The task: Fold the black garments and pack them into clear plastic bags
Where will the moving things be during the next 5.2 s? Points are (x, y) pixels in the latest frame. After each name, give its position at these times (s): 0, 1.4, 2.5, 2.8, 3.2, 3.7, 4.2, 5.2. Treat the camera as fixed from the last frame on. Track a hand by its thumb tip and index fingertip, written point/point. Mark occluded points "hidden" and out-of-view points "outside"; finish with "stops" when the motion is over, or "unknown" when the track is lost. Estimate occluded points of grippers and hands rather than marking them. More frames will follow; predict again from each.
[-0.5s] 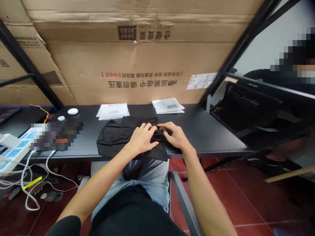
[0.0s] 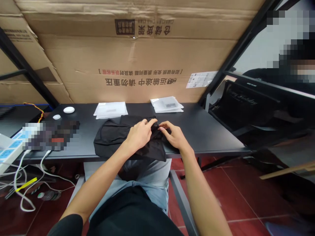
black garment: (156, 132) (141, 130) (144, 129) (145, 128) (139, 127) (134, 129) (127, 139) (132, 137)
left hand: (149, 128)/(156, 120) (129, 130)/(130, 129) (131, 132)/(130, 129) (131, 132)/(130, 129) (115, 123)/(114, 117) (113, 128)/(116, 123) (101, 141)/(103, 141) (121, 112)/(122, 107)
right hand: (159, 128)/(159, 127) (156, 131)/(157, 127) (157, 130)/(158, 127) (157, 130)/(158, 127) (155, 132)/(154, 128) (155, 127)/(152, 122) (157, 141)/(159, 142) (151, 112)/(152, 110)

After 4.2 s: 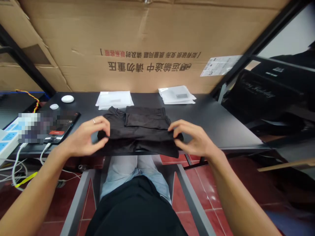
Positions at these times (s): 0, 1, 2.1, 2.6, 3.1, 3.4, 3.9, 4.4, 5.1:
clear plastic bag: (176, 94) (176, 94) (174, 93) (173, 84) (138, 119) (136, 119) (141, 118) (145, 119) (147, 114)
left hand: (107, 136)/(109, 135) (128, 102)/(129, 97) (128, 145)/(137, 140) unknown
right hand: (172, 137)/(173, 137) (163, 103)/(163, 100) (188, 100)/(185, 91) (192, 91)/(192, 92) (163, 127)/(155, 126) (163, 127)/(160, 127) (163, 126)/(165, 130) (166, 125)/(167, 128) (150, 124)/(140, 119)

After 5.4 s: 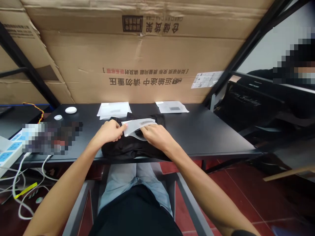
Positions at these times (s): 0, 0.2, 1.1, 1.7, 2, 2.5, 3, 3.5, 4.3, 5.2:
black garment: (139, 133) (136, 132) (153, 128) (155, 128) (164, 131) (156, 128) (149, 130) (138, 131) (141, 145) (141, 135)
clear plastic bag: (138, 125) (135, 125) (112, 107) (115, 109) stops
left hand: (130, 123)/(122, 135) (132, 123)/(127, 129) (101, 108)/(98, 104) (141, 117)/(138, 112) (165, 138)/(164, 127) (141, 123)/(148, 116) (140, 130)/(137, 121) (109, 130)/(108, 121) (102, 147)/(102, 146) (130, 107)/(133, 102)
right hand: (147, 130)/(142, 129) (146, 132)/(137, 129) (165, 128)/(155, 124) (170, 130)/(161, 128) (171, 126)/(168, 126) (162, 131)/(161, 131) (161, 132)/(161, 132) (160, 129)/(159, 126) (172, 146)/(171, 145) (163, 107)/(163, 105)

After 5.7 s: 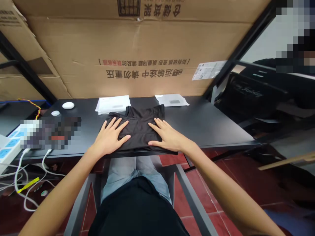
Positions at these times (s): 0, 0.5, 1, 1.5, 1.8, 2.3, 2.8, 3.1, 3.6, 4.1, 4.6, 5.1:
black garment: hidden hidden hidden hidden hidden hidden hidden hidden (146, 119) (140, 125) (142, 125) (156, 123)
clear plastic bag: (172, 100) (168, 100) (168, 87) (140, 117) (144, 118) (140, 117) (144, 117) (144, 118) (149, 114) (142, 117) (129, 97) (115, 103)
left hand: (129, 135)/(128, 121) (129, 134)/(127, 121) (129, 134)/(125, 119) (129, 135)/(119, 116) (141, 128)/(141, 119) (157, 123)/(157, 126) (124, 120)/(122, 123) (130, 126)/(127, 125) (138, 112)/(137, 113) (134, 119)/(127, 126) (114, 97)/(110, 98) (105, 102)/(99, 93)
right hand: (149, 143)/(148, 124) (182, 105)/(176, 99) (182, 93)/(179, 91) (162, 125)/(156, 124) (161, 126)/(161, 126) (161, 125)/(163, 130) (163, 124)/(165, 128) (163, 124)/(164, 127) (157, 125)/(148, 121) (149, 124)/(144, 124) (156, 124)/(145, 121) (168, 120)/(160, 118)

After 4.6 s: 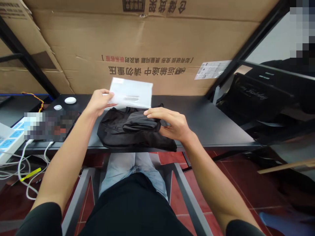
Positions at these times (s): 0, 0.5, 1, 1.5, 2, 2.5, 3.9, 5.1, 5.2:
black garment: (143, 121) (156, 120) (160, 125) (155, 123) (146, 123) (135, 121) (139, 131) (139, 125) (140, 126)
clear plastic bag: (131, 93) (117, 99) stops
left hand: (116, 93)/(112, 94) (107, 98)/(101, 89) (158, 129)/(155, 121) (149, 120)/(150, 119) (137, 124)/(134, 110) (104, 118)/(102, 116) (124, 116)/(126, 117) (124, 122)/(124, 115) (124, 122)/(124, 115)
right hand: (157, 120)/(145, 117) (168, 118)/(161, 115) (172, 125)/(163, 122) (163, 122)/(164, 122) (162, 123)/(163, 123) (162, 123)/(158, 115) (161, 119)/(160, 120) (154, 123)/(153, 116) (154, 123)/(152, 116)

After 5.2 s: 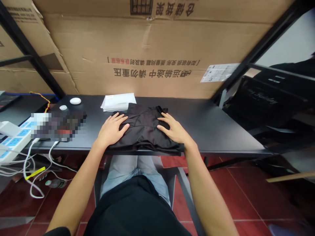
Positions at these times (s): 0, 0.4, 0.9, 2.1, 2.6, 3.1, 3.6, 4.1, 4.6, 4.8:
left hand: (128, 124)/(128, 117) (128, 124)/(128, 117) (128, 124)/(128, 117) (128, 124)/(128, 117) (128, 124)/(128, 117) (128, 124)/(129, 117) (128, 124)/(128, 117) (128, 124)/(129, 117) (131, 115)/(129, 103) (131, 106)/(132, 102)
right hand: (158, 126)/(156, 119) (158, 126)/(157, 119) (159, 125)/(157, 118) (159, 125)/(158, 118) (158, 125)/(157, 118) (159, 125)/(158, 119) (158, 125)/(157, 119) (159, 125)/(158, 119) (159, 116)/(159, 105) (158, 108)/(160, 102)

